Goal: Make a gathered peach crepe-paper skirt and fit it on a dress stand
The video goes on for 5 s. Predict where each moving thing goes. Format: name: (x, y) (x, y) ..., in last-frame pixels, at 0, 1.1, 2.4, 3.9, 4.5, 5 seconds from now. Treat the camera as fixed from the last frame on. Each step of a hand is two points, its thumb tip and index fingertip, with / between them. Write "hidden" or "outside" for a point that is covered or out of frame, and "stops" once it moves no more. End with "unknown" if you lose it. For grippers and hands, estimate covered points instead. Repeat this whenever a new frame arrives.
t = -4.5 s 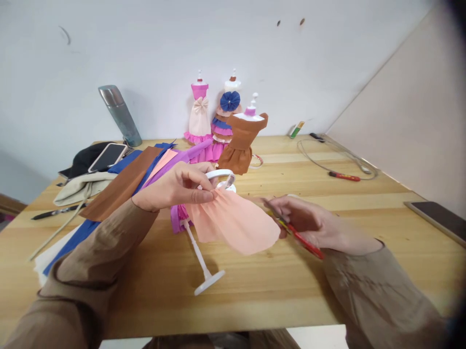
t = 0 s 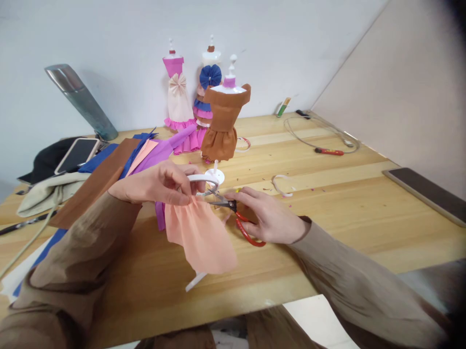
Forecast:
peach crepe-paper skirt: (199, 233) (202, 259) (120, 226) (203, 206) (212, 212) (215, 208)
red-handled scissors: (239, 217) (245, 230) (237, 234) stops
white tape roll: (202, 184) (218, 206) (221, 206) hidden hidden hidden
left hand: (196, 203)/(190, 208) (199, 233)/(198, 239) (115, 184)/(117, 189) (203, 187)/(195, 200) (200, 190)/(185, 203) (196, 194)/(201, 190)
right hand: (237, 221)/(224, 197) (235, 214)/(227, 215) (238, 215)/(232, 216) (205, 190)/(201, 184) (202, 188)/(216, 195) (202, 185)/(215, 197)

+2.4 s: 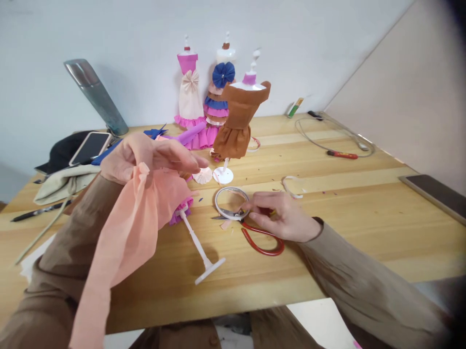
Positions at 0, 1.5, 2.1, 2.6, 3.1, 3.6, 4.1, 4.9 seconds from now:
peach crepe-paper skirt: (138, 215) (217, 201) (225, 207) (228, 204) (227, 205) (228, 198) (229, 192) (226, 176)
left hand: (137, 174)/(134, 180) (217, 182)/(209, 195) (213, 186)/(198, 197) (210, 189)/(214, 186) (208, 186)/(210, 183) (209, 186)/(215, 174) (206, 183)/(222, 163) (199, 166)/(197, 168)
right hand: (248, 213)/(241, 214) (220, 185)/(214, 180) (216, 184)/(229, 191) (215, 180)/(228, 193) (218, 179)/(227, 192) (219, 173)/(227, 186) (222, 171)/(232, 185) (237, 169)/(244, 175)

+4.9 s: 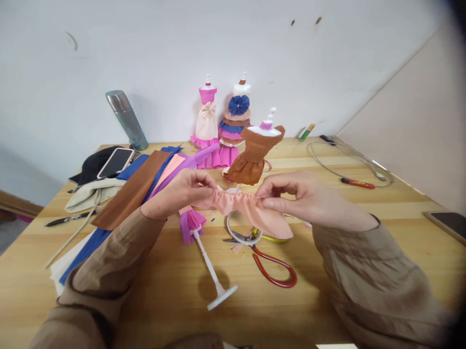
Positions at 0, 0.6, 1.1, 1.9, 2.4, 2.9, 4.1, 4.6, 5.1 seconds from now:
peach crepe-paper skirt: (244, 207) (239, 207) (243, 205) (248, 200) (251, 195) (250, 196) (264, 210) (247, 202) (228, 194)
left hand: (220, 194)/(217, 195) (224, 188)/(219, 187) (229, 193)/(225, 182) unknown
right hand: (255, 202)/(261, 206) (259, 196)/(263, 203) (259, 196)/(268, 201) (263, 187)/(274, 192) (263, 182)/(276, 187) (265, 184)/(271, 189) (269, 192)/(277, 205) (272, 194)/(280, 206) (235, 195)/(243, 213)

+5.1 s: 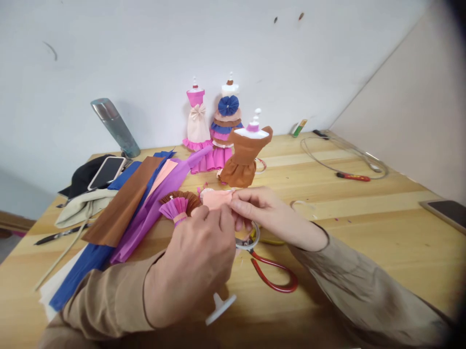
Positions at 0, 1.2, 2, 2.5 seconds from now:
peach crepe-paper skirt: (218, 201) (229, 281) (225, 230) (231, 211)
left hand: (217, 228)/(222, 226) (229, 194)/(230, 206) (222, 199)/(212, 201) (216, 190)/(206, 192)
right hand: (224, 204)/(235, 220) (245, 261)/(258, 265) (239, 211)/(244, 216) unknown

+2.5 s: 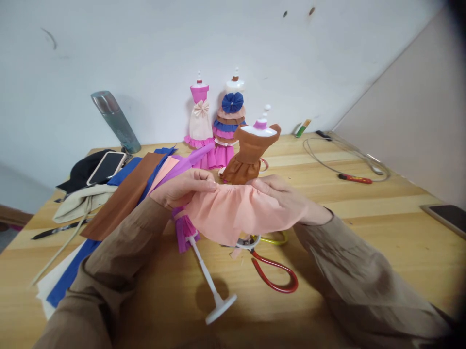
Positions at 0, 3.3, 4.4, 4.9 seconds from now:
peach crepe-paper skirt: (234, 210) (229, 230) (229, 220) (230, 213)
left hand: (219, 188)/(209, 190) (237, 209)/(223, 215) (236, 204)/(228, 201) (231, 178)/(213, 198)

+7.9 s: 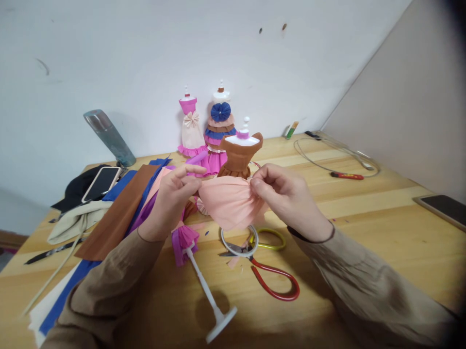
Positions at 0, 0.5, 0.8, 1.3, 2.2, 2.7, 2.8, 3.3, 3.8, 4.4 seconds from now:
peach crepe-paper skirt: (231, 201) (234, 202) (235, 197) (235, 197) (236, 200) (235, 197) (235, 196) (233, 198) (236, 194) (237, 190)
left hand: (208, 182)/(206, 174) (212, 187)/(211, 191) (211, 178)/(212, 179) (232, 208)/(240, 198) (225, 193)/(224, 199) (219, 188)/(217, 195) (218, 187)/(216, 195) (221, 189)/(218, 197) unknown
right hand: (250, 182)/(259, 191) (251, 181)/(259, 190) (254, 178)/(261, 187) (254, 174)/(261, 185) (254, 175)/(257, 184) (253, 175)/(259, 184) (254, 174)/(259, 184) (252, 177)/(256, 185) (254, 173)/(261, 183) (257, 171)/(263, 181)

